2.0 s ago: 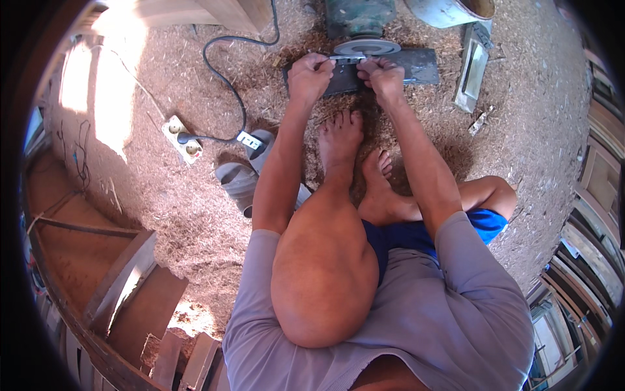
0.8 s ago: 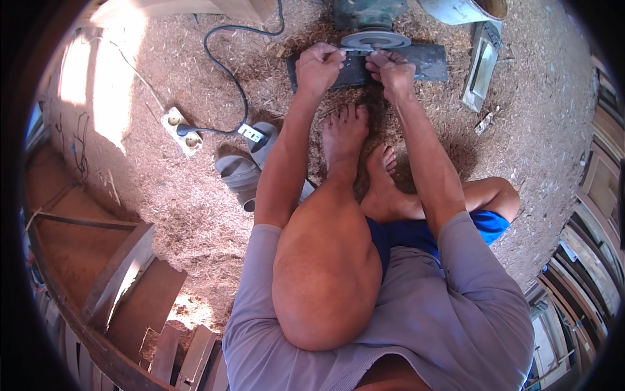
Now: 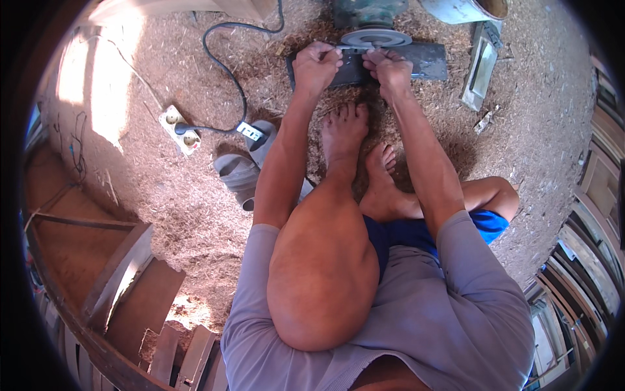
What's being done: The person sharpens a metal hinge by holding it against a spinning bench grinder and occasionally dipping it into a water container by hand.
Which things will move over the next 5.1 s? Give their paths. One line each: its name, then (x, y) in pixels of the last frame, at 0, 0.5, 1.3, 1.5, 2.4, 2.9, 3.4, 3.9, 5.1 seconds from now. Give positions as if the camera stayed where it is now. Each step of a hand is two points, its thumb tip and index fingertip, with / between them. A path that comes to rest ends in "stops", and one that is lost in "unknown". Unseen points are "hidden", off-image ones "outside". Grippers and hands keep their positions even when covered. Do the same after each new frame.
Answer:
slotted metal hinge plate: (354, 48) (356, 47) (363, 50) (367, 50) (355, 47) (353, 48) (342, 79) (383, 94) (387, 94)
left hand: (338, 51)/(336, 53) (338, 51)/(337, 52) (348, 52)/(345, 52) (351, 52)/(348, 52) (339, 52)/(337, 53) (335, 52)/(334, 53) (319, 69)/(317, 62) (367, 78)/(370, 68) (373, 79)/(376, 73)
right hand: (369, 51)/(369, 52) (369, 51)/(369, 53) (379, 52)/(380, 53) (382, 52)/(383, 53) (370, 50)/(369, 52) (367, 51)/(366, 53) (370, 95)/(363, 80) (416, 138)/(413, 112) (419, 130)/(415, 112)

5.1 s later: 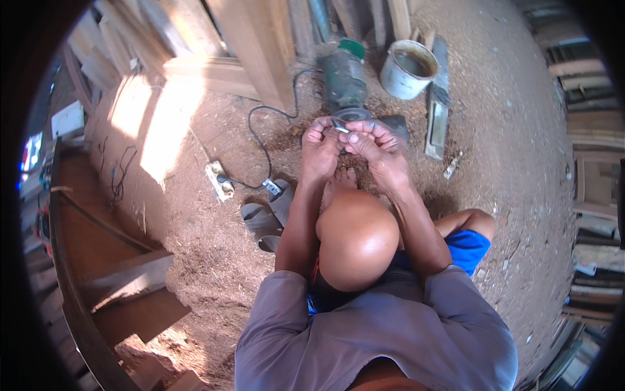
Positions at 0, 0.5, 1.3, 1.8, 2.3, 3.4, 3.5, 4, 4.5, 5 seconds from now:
slotted metal hinge plate: (341, 128) (306, 142) (310, 143) (337, 146) (332, 149) (339, 156) (346, 153) (408, 121) (414, 88) (417, 67)
left hand: (338, 127)/(339, 123) (300, 140)/(300, 135) (303, 141)/(304, 136) (316, 143)/(326, 126) (322, 148)/(336, 139) (324, 145)/(330, 136) (331, 147)/(332, 143) (326, 150)/(331, 151) (314, 175)/(317, 173) (310, 174)/(315, 172)
right hand: (353, 135)/(350, 128) (318, 149)/(313, 141) (322, 148)/(317, 138) (352, 155)/(348, 151) (346, 158)/(343, 156) (356, 161)/(350, 160) (363, 159)/(357, 158) (417, 110)/(414, 114) (408, 72)/(408, 73) (416, 59)/(419, 62)

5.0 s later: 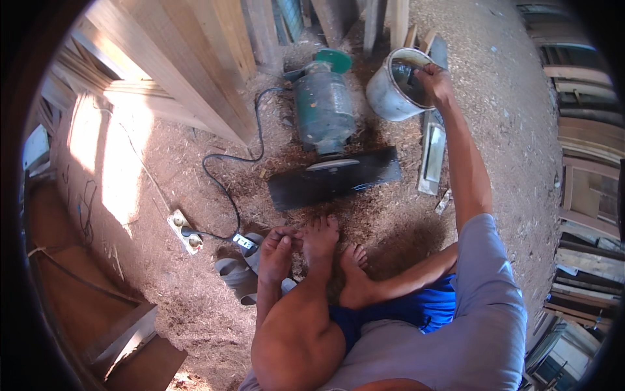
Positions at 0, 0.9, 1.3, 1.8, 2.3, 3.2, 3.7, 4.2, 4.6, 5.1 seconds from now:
slotted metal hinge plate: (414, 80) (335, 202) (329, 208) (428, 196) stops
slotted metal hinge plate: (243, 242) (243, 242) (243, 242) (243, 242) (243, 242) (237, 242) (296, 120) (317, 129) (300, 132) (323, 191)
left hand: (287, 237)/(292, 232) (323, 211)/(319, 212) (294, 205)/(310, 209) (307, 217)/(310, 219) (303, 227)/(304, 224) (239, 244)/(237, 241) (277, 116)/(282, 115) (303, 118)/(305, 121) (282, 128)/(279, 129) (307, 194)/(302, 191)
right hand: (414, 71)/(417, 73) (347, 198)/(347, 197) (345, 199)/(344, 200) (436, 198)/(434, 198) (440, 192)/(442, 188) (384, 185)/(387, 179) (331, 84)/(332, 95) (323, 87)/(332, 91) (322, 89)/(326, 93) (373, 195)/(367, 188)

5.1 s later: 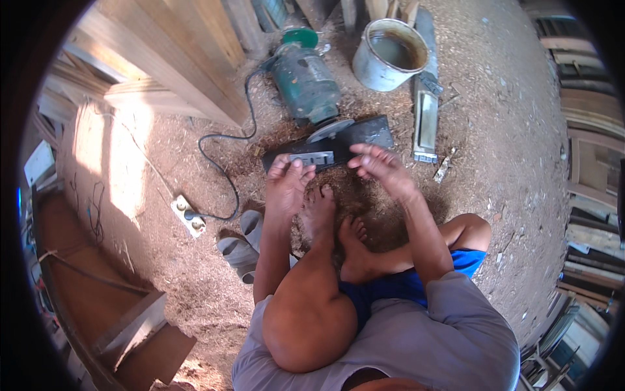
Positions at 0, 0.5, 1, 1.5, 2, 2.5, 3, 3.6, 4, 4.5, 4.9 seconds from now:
slotted metal hinge plate: (312, 158) (331, 169) (320, 189) (360, 177) (377, 162) (389, 45) (390, 45) (371, 135) (379, 156) (416, 167) (412, 168)
left hand: (297, 162)/(292, 160) (318, 164)/(319, 150) (311, 182)/(316, 159) (338, 171)/(336, 164) (350, 165)/(355, 170) (301, 207)/(311, 192) (295, 214)/(300, 198) (352, 161)/(350, 152) (360, 154)/(362, 155) (407, 153)/(410, 145) (406, 160)/(408, 154)
right hand: (362, 159)/(356, 153) (352, 175)/(347, 172) (335, 199)/(333, 195) (394, 191)/(380, 186) (395, 158)/(392, 163) (395, 47)/(398, 47) (386, 50)/(391, 50) (382, 136)/(382, 134) (402, 161)/(395, 161) (431, 200)/(431, 184) (428, 199)/(425, 185)

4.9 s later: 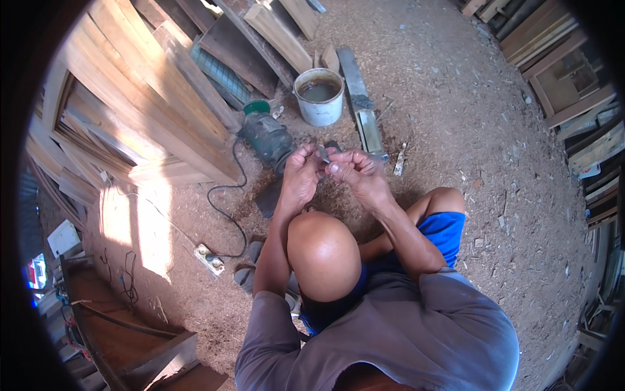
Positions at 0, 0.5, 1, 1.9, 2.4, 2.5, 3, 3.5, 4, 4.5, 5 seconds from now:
slotted metal hinge plate: (323, 154) (320, 173) (311, 183) (291, 182) (293, 187) (294, 189) (298, 188) (305, 184) (310, 180) (300, 175) (302, 174)
left hand: (321, 153)/(321, 149) (305, 160)/(311, 145) (298, 176)/(308, 162) (289, 186)/(307, 176) (286, 191)/(306, 183) (278, 185)/(292, 169) (278, 179)/(290, 169) (290, 191)/(290, 186) (302, 190)/(302, 190) (295, 184)/(293, 185) (295, 180)/(294, 182)
right hand: (334, 166)/(331, 159) (334, 177)/(331, 175) (324, 188)/(320, 186) (302, 183)/(300, 185) (305, 191)/(303, 190) (307, 192)/(305, 190) (311, 194)/(308, 193) (323, 176)/(318, 180) (319, 176)/(319, 177) (307, 172)/(309, 171) (308, 168)/(311, 167)

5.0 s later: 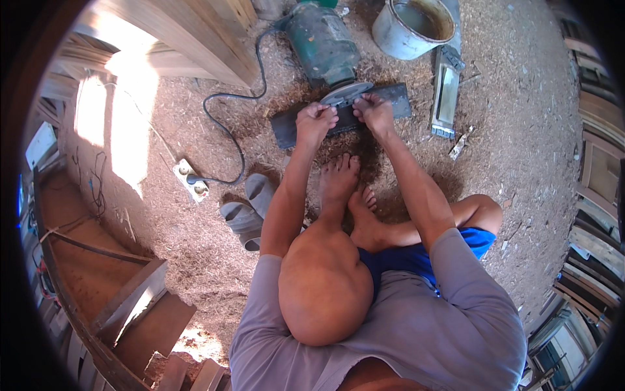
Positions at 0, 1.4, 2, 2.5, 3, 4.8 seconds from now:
left hand: (333, 108)/(330, 109) (326, 108)/(322, 109) (331, 107)/(327, 107) (326, 108)/(323, 109) (321, 111)/(319, 110) (330, 106)/(328, 107)
right hand: (357, 100)/(359, 99) (349, 103)/(352, 102) (354, 102)/(356, 101) (350, 103)/(354, 101) (345, 104)/(348, 103) (353, 100)/(356, 99)

